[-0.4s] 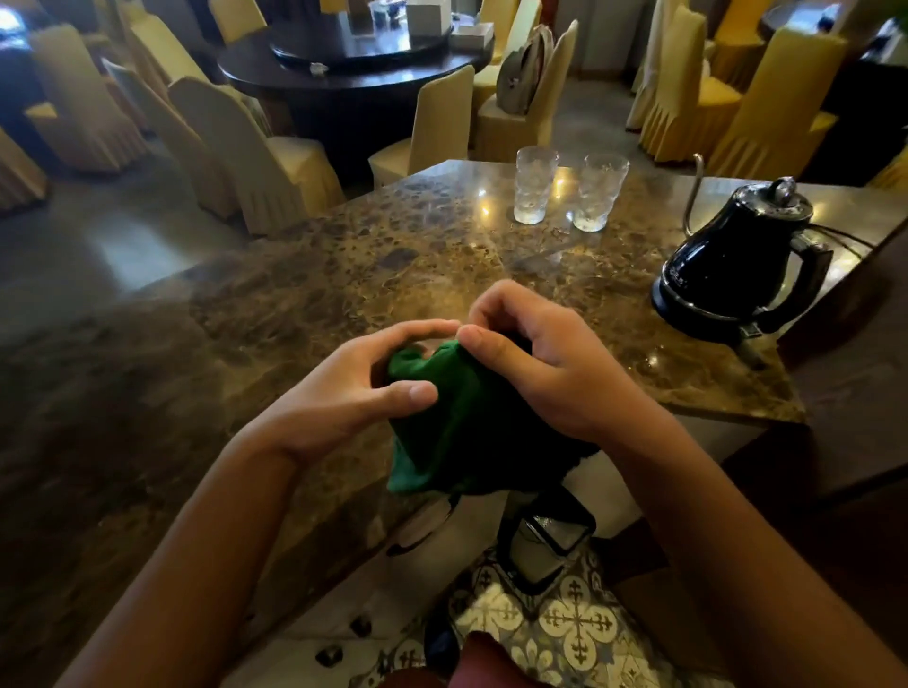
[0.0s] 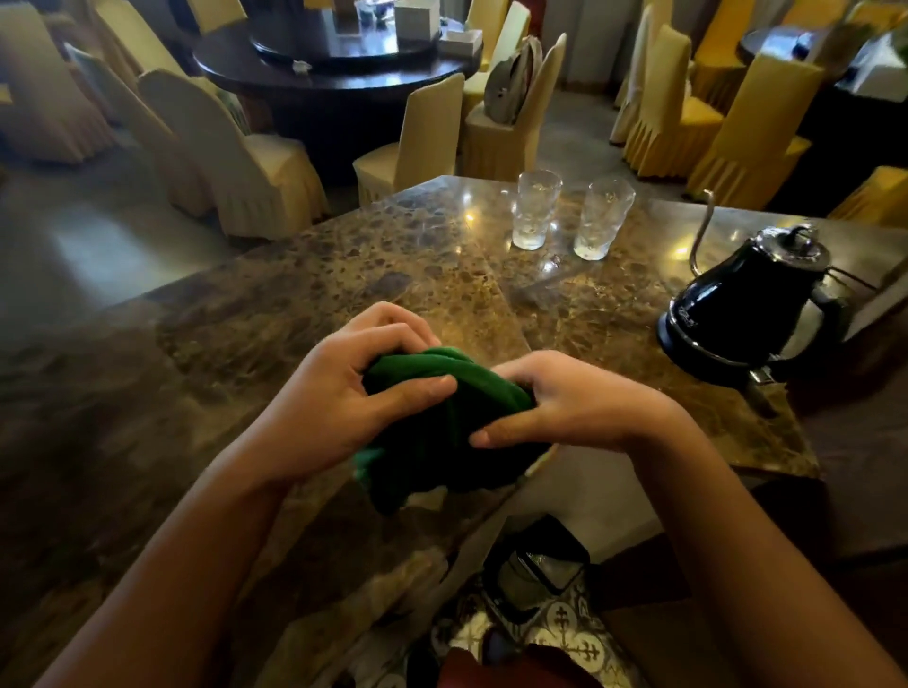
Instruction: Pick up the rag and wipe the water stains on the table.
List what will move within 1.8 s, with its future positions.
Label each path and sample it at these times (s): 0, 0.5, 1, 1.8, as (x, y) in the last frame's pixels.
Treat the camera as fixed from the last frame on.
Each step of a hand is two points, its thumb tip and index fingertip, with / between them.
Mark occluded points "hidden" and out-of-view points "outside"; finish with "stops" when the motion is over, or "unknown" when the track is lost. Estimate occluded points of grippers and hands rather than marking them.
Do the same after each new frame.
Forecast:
green cloth rag: (443, 428) (410, 212) (445, 297) (419, 315)
left hand: (449, 385)/(442, 373) (382, 217)/(377, 189) (407, 264)/(398, 254) (405, 299)/(386, 275)
right hand: (475, 433)/(458, 410) (456, 220)/(450, 203) (468, 239)/(462, 228) (422, 296)/(427, 269)

